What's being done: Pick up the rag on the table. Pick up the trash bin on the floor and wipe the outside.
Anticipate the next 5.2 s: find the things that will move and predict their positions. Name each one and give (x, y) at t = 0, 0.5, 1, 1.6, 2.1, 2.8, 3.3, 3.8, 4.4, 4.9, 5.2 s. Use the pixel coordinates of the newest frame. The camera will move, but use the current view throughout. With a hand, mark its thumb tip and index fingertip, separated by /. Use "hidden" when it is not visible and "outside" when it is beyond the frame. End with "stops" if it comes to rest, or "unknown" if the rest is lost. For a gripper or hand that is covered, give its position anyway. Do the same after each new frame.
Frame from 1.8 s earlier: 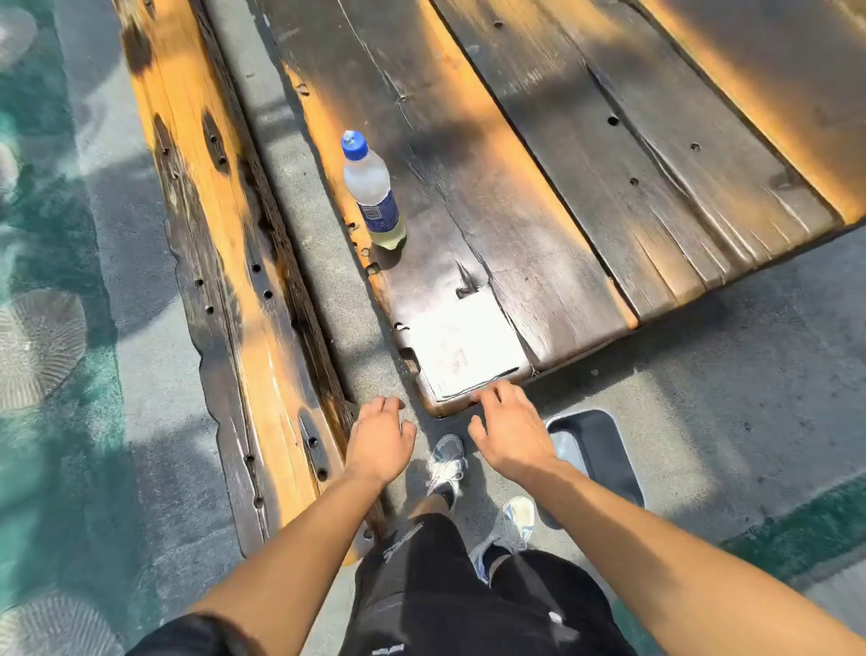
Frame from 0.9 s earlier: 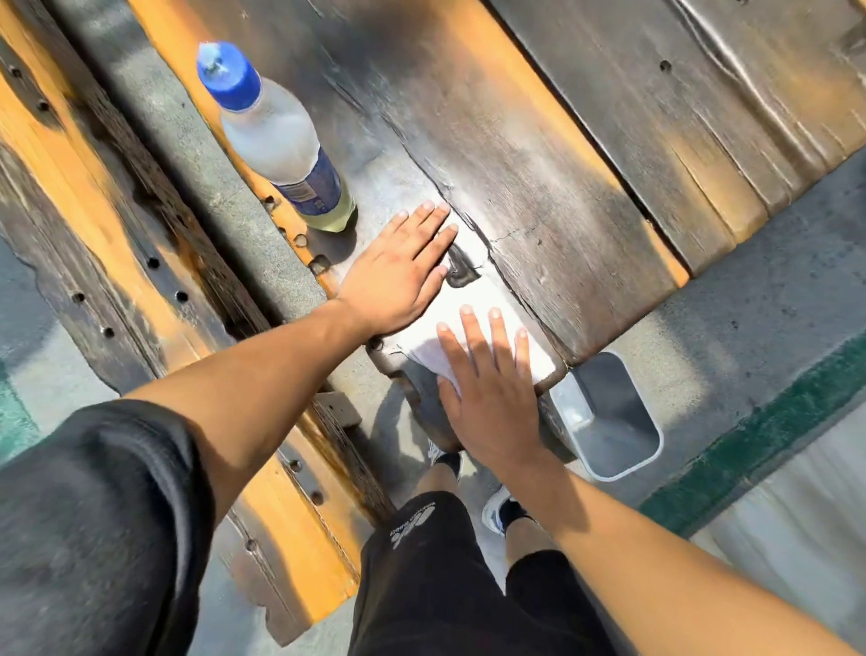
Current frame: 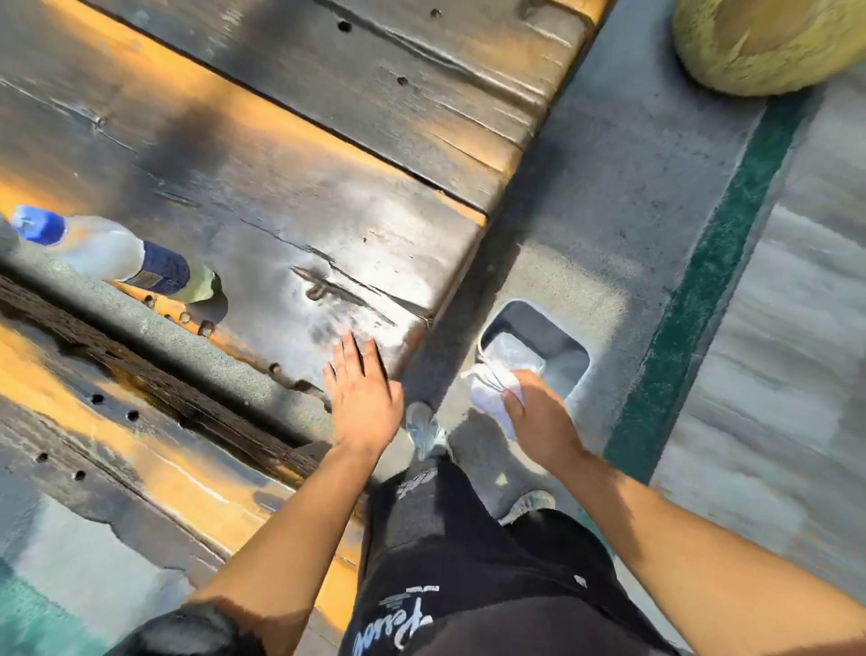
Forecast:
white rag: (495, 392) (600, 482) (602, 492) (578, 450) (586, 406) (585, 385) (534, 385) (553, 424) (554, 389) (536, 419) (573, 450)
gray plastic trash bin: (532, 356) (532, 356) (532, 356) (534, 357) (527, 354) (530, 377) (533, 406) (519, 387) (526, 396) (518, 393) (518, 398)
left hand: (392, 388)/(367, 349) (527, 473)/(514, 454) (547, 461)/(537, 450) (575, 406)/(562, 394) (583, 380)/(572, 390) (557, 385)/(552, 379) (554, 378)/(548, 388) (532, 369)/(532, 378) (536, 374)/(531, 383) (527, 367)/(517, 379) (528, 372)/(515, 385)
right hand: (509, 391)/(508, 388) (629, 481)/(627, 475) (637, 480)/(618, 483) (602, 442)/(594, 444) (598, 407)/(600, 406) (594, 400)/(597, 395) (548, 412)/(540, 401) (560, 446)/(557, 439) (561, 408)/(555, 403) (548, 442)/(545, 439) (578, 457)/(575, 463)

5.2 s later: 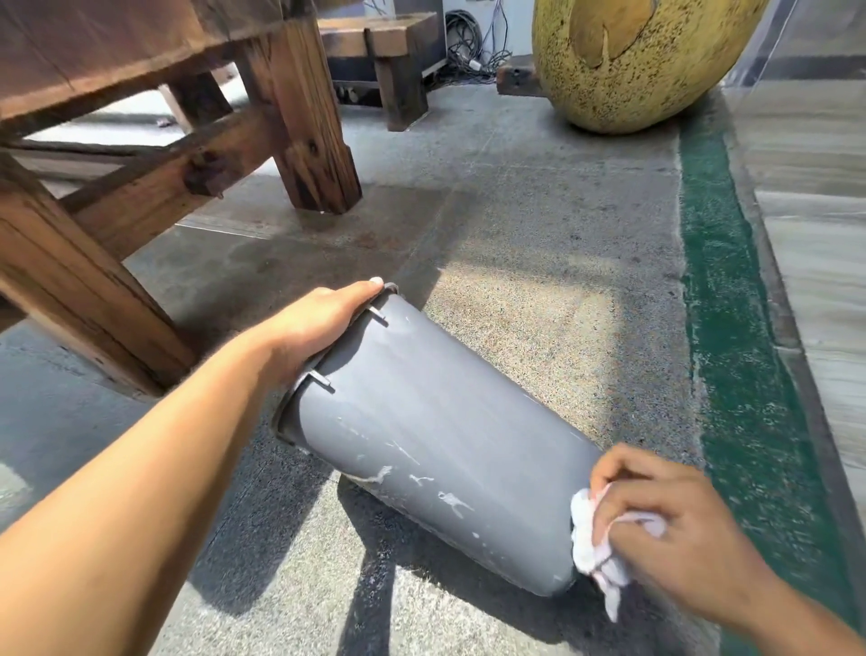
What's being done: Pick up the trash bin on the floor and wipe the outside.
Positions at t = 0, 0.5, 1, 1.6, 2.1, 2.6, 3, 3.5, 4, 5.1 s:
white rag: (602, 538) (478, 422) (504, 411) (440, 452) (465, 483) (446, 489) (562, 439) (389, 476) (464, 428) (372, 462)
gray plastic trash bin: (440, 440) (428, 441) (439, 448) (413, 446) (406, 476) (413, 472) (410, 480) (411, 473) (394, 484) (445, 480)
left hand: (383, 276)/(373, 335) (361, 291)/(368, 322) (380, 317)/(388, 350) (381, 442)/(388, 443) (318, 516)/(322, 490) (328, 547)/(317, 515) (332, 531)/(320, 501) (330, 528)/(316, 499) (343, 525)/(322, 489) (346, 581)/(355, 511)
right hand: (611, 527)/(605, 549) (486, 428)/(470, 414) (487, 421)/(499, 394) (442, 452)/(428, 419) (464, 474)/(452, 451) (447, 511)/(439, 479) (565, 437)/(562, 417) (402, 484)/(400, 473) (469, 432)/(464, 419) (380, 482)/(381, 465)

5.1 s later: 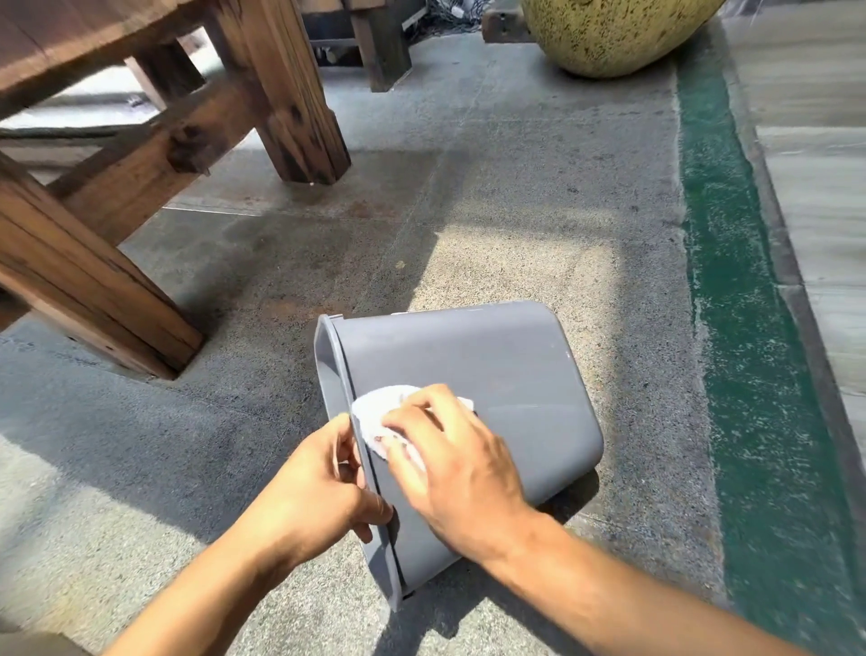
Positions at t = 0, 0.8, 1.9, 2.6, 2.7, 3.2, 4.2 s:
white rag: (390, 417) (572, 368) (445, 359) (591, 353) (538, 337) (440, 358) (386, 334)
gray plastic trash bin: (460, 430) (473, 430) (462, 400) (441, 412) (431, 413) (465, 410) (470, 438)
left hand: (376, 526)/(377, 464) (383, 520)/(411, 415) (407, 351)/(427, 347) (353, 338)/(372, 364) (344, 341)/(360, 359) (371, 388)/(327, 406) (380, 410)/(366, 379)
right hand: (399, 434)/(398, 420) (567, 376)/(585, 345) (439, 366)/(441, 333) (590, 330)/(585, 322) (539, 317)/(538, 307) (454, 354)/(463, 354) (393, 342)/(395, 333)

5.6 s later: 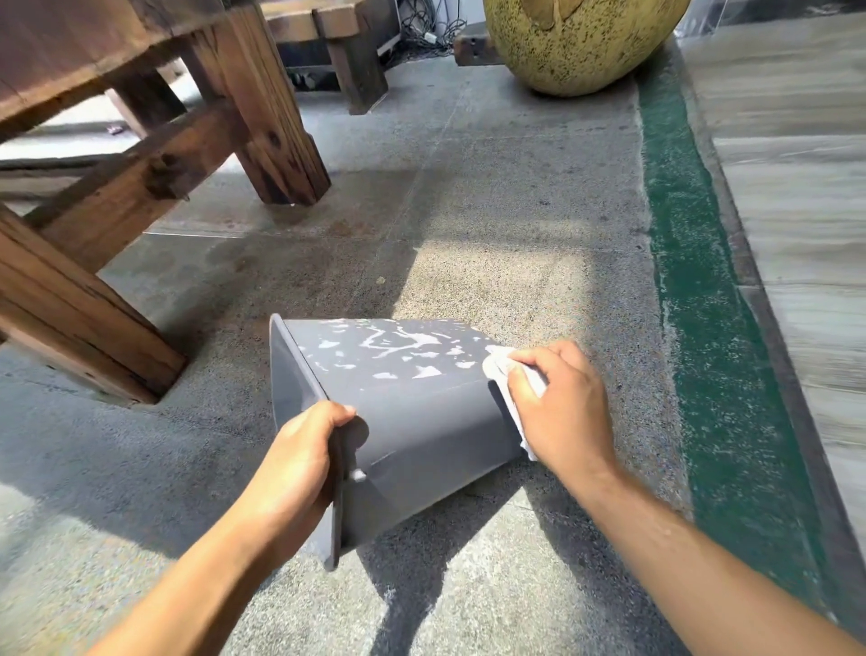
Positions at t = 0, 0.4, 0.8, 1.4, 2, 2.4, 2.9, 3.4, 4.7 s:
white rag: (511, 383) (394, 429) (551, 414) (523, 420) (534, 432) (563, 465) (528, 461) (537, 359) (538, 389)
gray plastic trash bin: (399, 422) (410, 421) (408, 437) (408, 431) (399, 440) (402, 440) (401, 442) (400, 441) (409, 453)
left hand: (357, 415)/(365, 420) (398, 488)/(399, 497) (378, 525)/(377, 531) (347, 481)/(333, 477) (338, 497)/(327, 473) (346, 471)/(337, 455) (317, 474)/(311, 460) (332, 478)/(326, 470) (354, 471)/(355, 477)
right hand: (512, 371)/(504, 361) (391, 429)/(390, 412) (555, 393)/(551, 389) (531, 402)/(528, 381) (541, 406)/(542, 401) (572, 437)/(567, 433) (522, 421)/(522, 427) (551, 331)/(554, 317) (533, 385)/(531, 376)

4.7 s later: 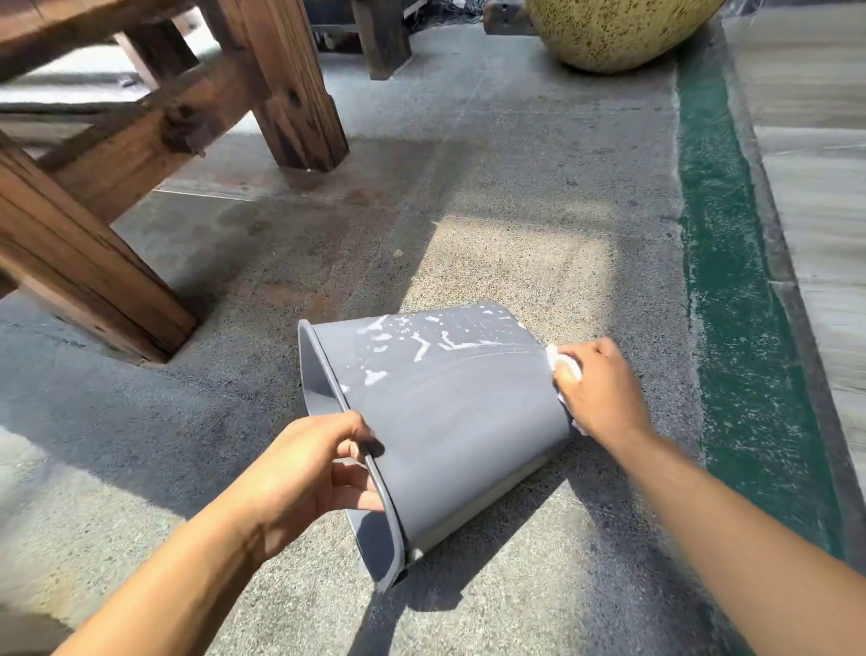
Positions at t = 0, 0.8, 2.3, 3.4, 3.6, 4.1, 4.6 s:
white rag: (564, 372) (371, 388) (639, 467) (435, 381) (560, 374) (538, 378) (435, 350)
gray plastic trash bin: (436, 426) (449, 430) (465, 460) (476, 469) (478, 471) (483, 482) (495, 481)
left hand: (379, 440)/(379, 446) (383, 460)/(364, 408) (367, 452)/(366, 428) (385, 489)/(387, 440) (387, 443)/(384, 441) (404, 443)/(402, 424) (407, 478)/(408, 423)
right hand: (560, 368)/(557, 358) (368, 397)/(361, 381) (647, 426)/(641, 417) (439, 376)/(426, 371) (564, 368)/(554, 361) (524, 370)/(512, 354) (429, 336)/(430, 343)

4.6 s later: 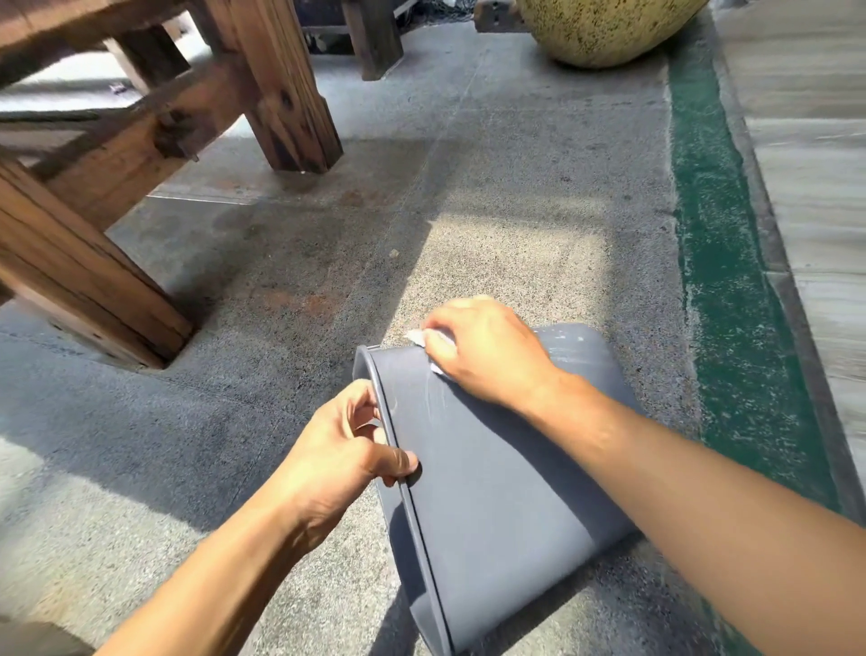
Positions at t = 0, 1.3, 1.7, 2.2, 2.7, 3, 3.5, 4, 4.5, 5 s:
white rag: (432, 348) (534, 352) (633, 421) (611, 386) (577, 355) (384, 366) (621, 415) (417, 324) (621, 410) (576, 429)
gray plastic trash bin: (494, 476) (518, 502) (504, 508) (462, 437) (447, 396) (472, 390) (458, 398) (472, 399) (465, 392) (413, 356)
left hand: (406, 475)/(406, 421) (408, 477)/(431, 404) (347, 360)/(388, 389) (343, 346)/(361, 354) (351, 416)/(365, 402) (371, 429)/(387, 416) (340, 440)/(348, 415) (363, 439)/(354, 421) (386, 422)/(388, 380) (437, 348)/(431, 330)
right hand: (425, 334)/(427, 342) (550, 342)/(546, 353) (632, 390)/(621, 406) (620, 341)/(604, 346) (561, 324)/(551, 310) (385, 373)/(380, 364) (635, 361)/(618, 371) (421, 326)/(418, 316) (624, 353)/(625, 382) (552, 394)/(537, 348)

